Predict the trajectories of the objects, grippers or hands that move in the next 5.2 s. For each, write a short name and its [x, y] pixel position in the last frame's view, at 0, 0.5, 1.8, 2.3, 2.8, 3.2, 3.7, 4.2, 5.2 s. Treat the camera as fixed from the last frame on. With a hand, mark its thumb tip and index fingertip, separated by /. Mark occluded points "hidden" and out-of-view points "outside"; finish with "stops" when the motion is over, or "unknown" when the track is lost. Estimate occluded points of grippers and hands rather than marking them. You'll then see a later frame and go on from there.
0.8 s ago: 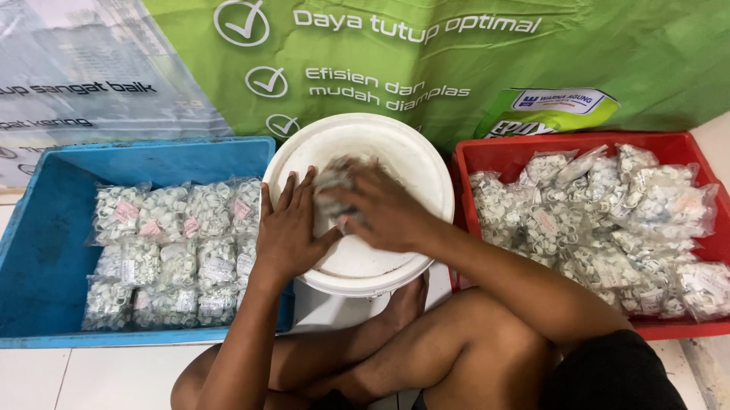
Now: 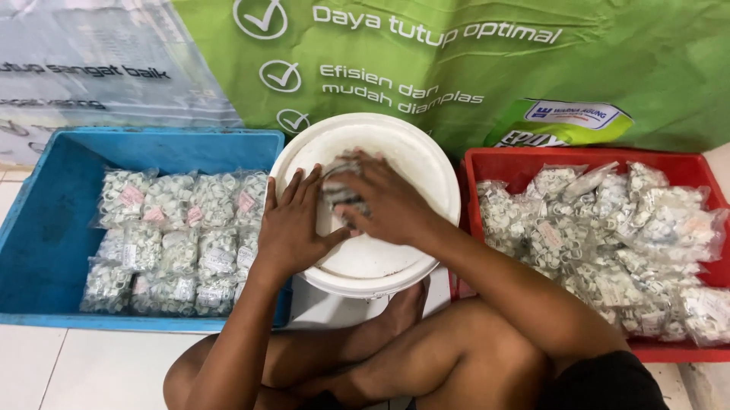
striped grey and white cloth: [343, 190] [334, 198] [358, 156] [350, 173] [359, 170] [354, 180] [349, 188] stops
right hand: [337, 214]/[328, 175] [327, 226]/[317, 193] [350, 165]/[346, 152] [337, 187]/[334, 164] [348, 188]/[343, 161] [351, 204]/[337, 175] [349, 218]/[329, 184] [350, 219]/[330, 186] [347, 228]/[326, 193]

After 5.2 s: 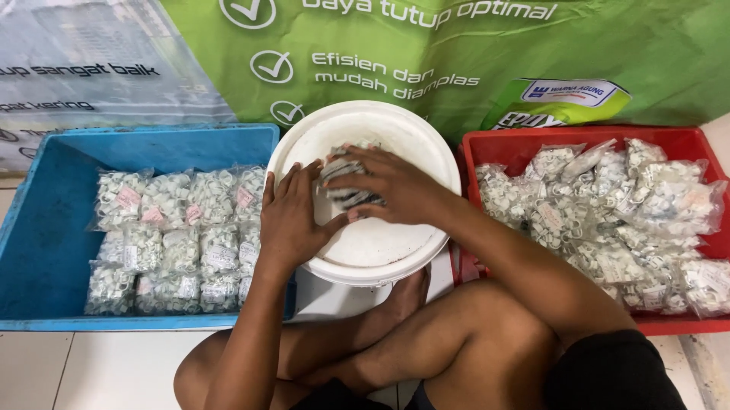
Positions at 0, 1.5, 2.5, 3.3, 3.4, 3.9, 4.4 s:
striped grey and white cloth: [347, 181] [334, 192] [338, 187] [376, 148] [364, 168] [375, 149] [345, 166]
right hand: [348, 219]/[326, 185] [330, 231]/[313, 184] [333, 209]/[330, 159] [380, 157]/[379, 126] [361, 186]/[359, 144] [376, 163]/[375, 129] [337, 183]/[330, 151]

